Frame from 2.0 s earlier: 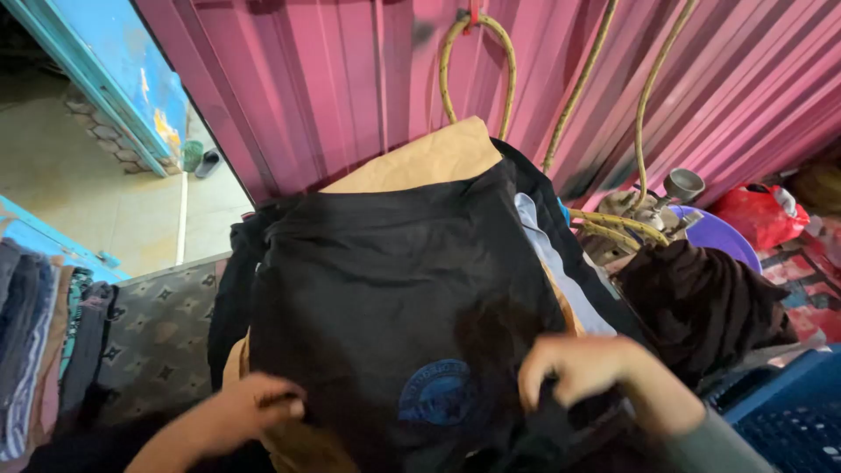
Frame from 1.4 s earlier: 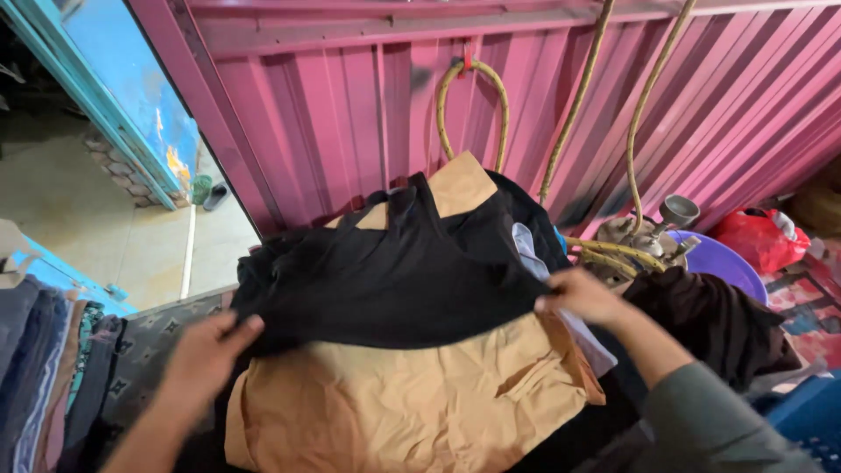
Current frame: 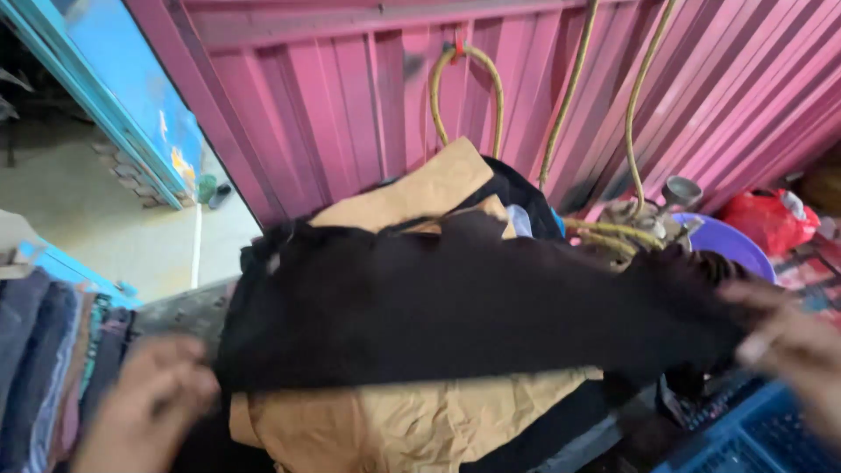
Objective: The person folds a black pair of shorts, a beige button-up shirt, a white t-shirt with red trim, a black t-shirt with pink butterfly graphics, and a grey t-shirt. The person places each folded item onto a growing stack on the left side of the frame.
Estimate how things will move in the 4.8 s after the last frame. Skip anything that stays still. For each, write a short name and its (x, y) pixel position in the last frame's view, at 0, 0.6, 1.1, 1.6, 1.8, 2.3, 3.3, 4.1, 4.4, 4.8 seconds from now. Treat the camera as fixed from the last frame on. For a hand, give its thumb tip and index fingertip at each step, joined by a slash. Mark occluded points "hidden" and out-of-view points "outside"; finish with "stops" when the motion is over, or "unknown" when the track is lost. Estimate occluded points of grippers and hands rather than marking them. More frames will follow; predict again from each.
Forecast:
black garment with blue logo: (453, 313) (439, 352) (434, 359) (436, 371) (436, 374) (438, 366) (376, 371) (336, 377) (345, 375) (334, 414)
left hand: (204, 381)/(193, 368) (388, 343)/(375, 326) (371, 329)/(373, 329) (482, 400)/(475, 375) outside/(599, 462) (587, 427)/(619, 399) (404, 407)/(394, 396) (329, 458)/(278, 458) (374, 429)/(384, 434) (326, 471)/(324, 452)

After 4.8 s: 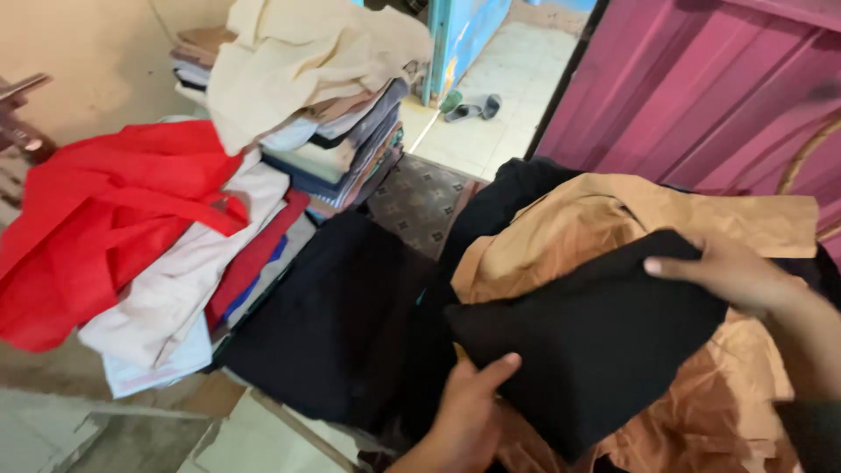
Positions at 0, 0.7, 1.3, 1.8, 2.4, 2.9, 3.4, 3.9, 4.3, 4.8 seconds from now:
black garment with blue logo: (589, 339) (339, 340) (347, 345) (341, 335) (349, 322) (339, 304) stops
beige button-up shirt: (618, 236) (618, 236) (586, 265) (501, 239) stops
left hand: (517, 360)/(503, 344) (367, 425)/(338, 407) (375, 453)/(335, 426) (390, 444)/(362, 429) (352, 422)/(341, 417) (332, 330)/(296, 302) (329, 334)/(295, 297) (313, 342)/(284, 302) (324, 317)/(296, 278) (360, 290)/(361, 250)
right hand: (641, 271)/(639, 253) (405, 273)/(416, 273) (481, 327)/(475, 315) (431, 298)/(434, 293) (434, 285)/(429, 257) (327, 327)/(303, 300) (326, 265)/(303, 249) (328, 239)/(313, 222) (441, 288)/(446, 274) (438, 283)/(443, 260)

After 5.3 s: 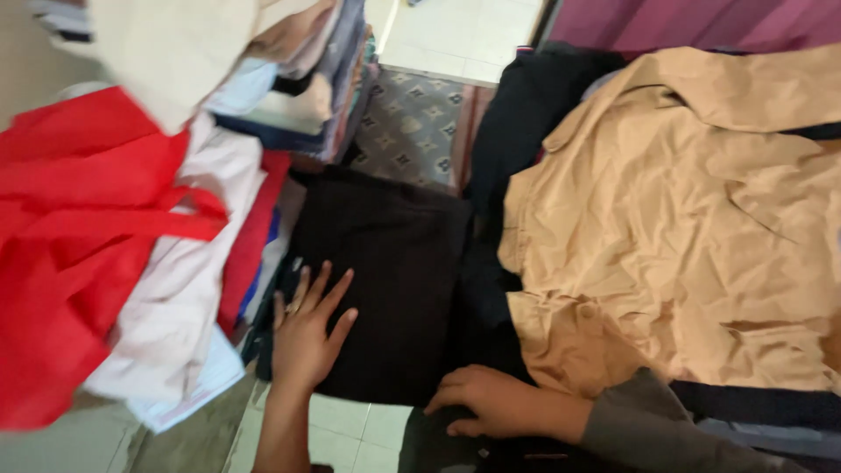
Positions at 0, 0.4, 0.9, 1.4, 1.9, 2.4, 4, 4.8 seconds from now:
beige button-up shirt: (677, 223) (677, 223) (650, 237) (651, 253) (637, 242) (603, 227) (619, 222) (641, 189)
left hand: (354, 312)/(347, 271) (350, 321)/(342, 285) (531, 405)/(586, 381) (493, 360)/(503, 322) (592, 150)/(552, 131) (560, 109)/(544, 110) (578, 437)/(584, 429) (576, 257)/(536, 240)
right hand: (452, 437)/(427, 416) (443, 445)/(432, 429) (755, 390)/(743, 348) (810, 428)/(802, 399) (827, 209)/(818, 211) (785, 175)/(789, 190) (800, 367)/(793, 346) (805, 293)/(793, 288)

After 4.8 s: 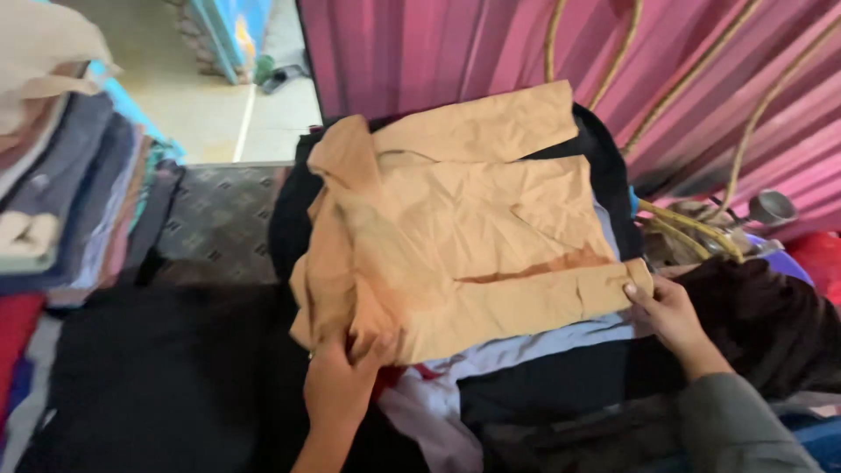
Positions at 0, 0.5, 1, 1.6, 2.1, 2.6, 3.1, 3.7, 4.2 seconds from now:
beige button-up shirt: (460, 243) (465, 270) (463, 263) (449, 263) (458, 263) (462, 258) (444, 249) (456, 260) (486, 265)
left hand: (390, 344)/(357, 334) (379, 363)/(362, 358) (367, 414)/(336, 394) (359, 389)/(346, 372) (360, 387)/(380, 359) (356, 386)/(365, 372) (373, 355)/(336, 315) (366, 223)/(334, 190) (348, 276)/(351, 241)
right hand: (627, 291)/(621, 288) (633, 303)/(641, 302) (505, 231)/(508, 217) (509, 191)/(501, 183) (618, 282)/(612, 269) (637, 252)/(636, 266) (382, 321)/(379, 292) (560, 199)/(545, 175) (586, 216)/(588, 205)

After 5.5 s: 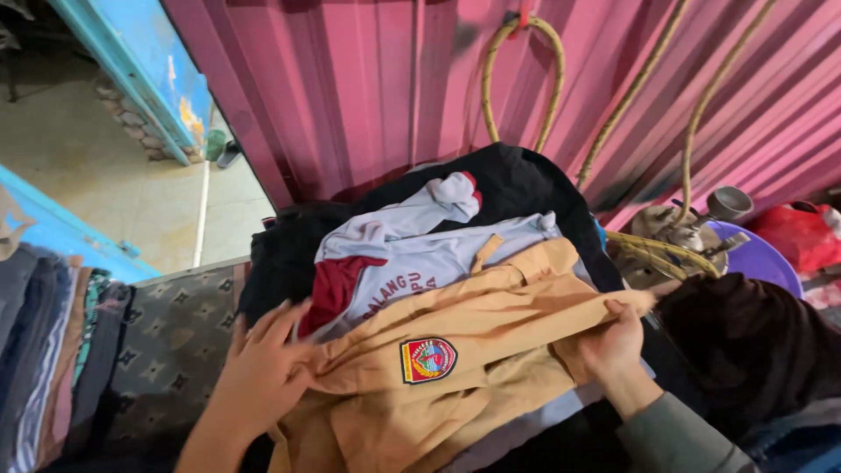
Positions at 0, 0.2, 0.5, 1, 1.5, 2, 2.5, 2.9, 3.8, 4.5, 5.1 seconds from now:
beige button-up shirt: (447, 361) (446, 359) (439, 362) (449, 350) (421, 355) (424, 355) (434, 353) (439, 352) (434, 346) (399, 379) (377, 397)
left hand: (317, 359)/(327, 338) (434, 366)/(443, 324) (379, 379)/(382, 336) (307, 336)/(298, 337) (276, 344)/(267, 355) (460, 358)/(452, 306) (522, 404)/(525, 348) (554, 284)/(584, 255) (542, 299)/(555, 299) (404, 326)/(413, 321) (342, 325)/(328, 313)
right hand: (607, 298)/(590, 282) (594, 306)/(582, 282) (532, 335)/(539, 329) (453, 346)/(436, 348) (523, 249)/(526, 244) (502, 273)/(488, 249) (556, 266)/(559, 255) (534, 296)/(546, 271) (576, 382)/(566, 356) (452, 434)/(450, 412) outside/(344, 453)

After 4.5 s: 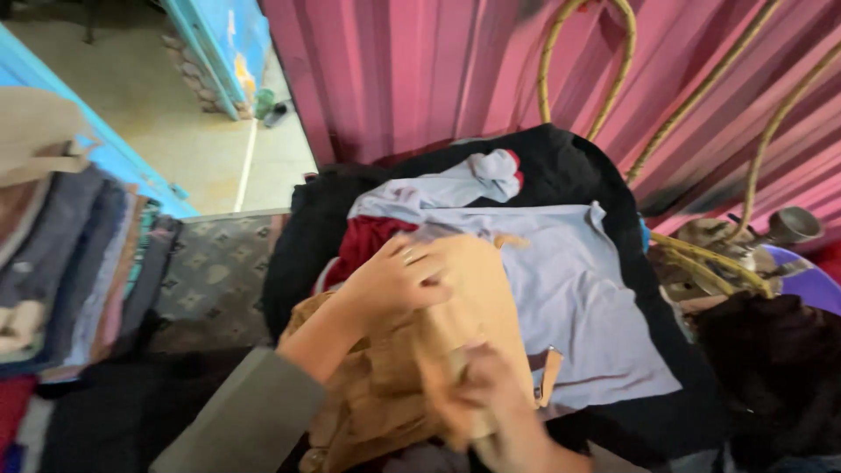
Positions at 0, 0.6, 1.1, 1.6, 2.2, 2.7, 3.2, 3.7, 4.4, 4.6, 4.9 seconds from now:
beige button-up shirt: (420, 348) (395, 363) (402, 356) (501, 380) (485, 367) (481, 366) (482, 380) (483, 389) (486, 381) (485, 381) (482, 389)
left hand: (432, 298)/(441, 296) (372, 289)/(359, 276) (363, 300)/(345, 274) (387, 297)/(422, 308) (438, 304)/(414, 305) (411, 377)/(419, 372) (406, 415)/(399, 403) (407, 288)/(413, 301) (430, 289)/(421, 295) (420, 289)/(415, 291) (405, 379)/(381, 355)
right hand: (464, 410)/(467, 387) (387, 449)/(357, 408) (379, 441)/(364, 399) (607, 315)/(573, 306) (549, 307)/(553, 325) (550, 391)/(532, 389) (540, 441)/(548, 424) (571, 326)/(564, 331) (561, 314)/(554, 329) (557, 315)/(551, 331) (565, 365)/(555, 357)

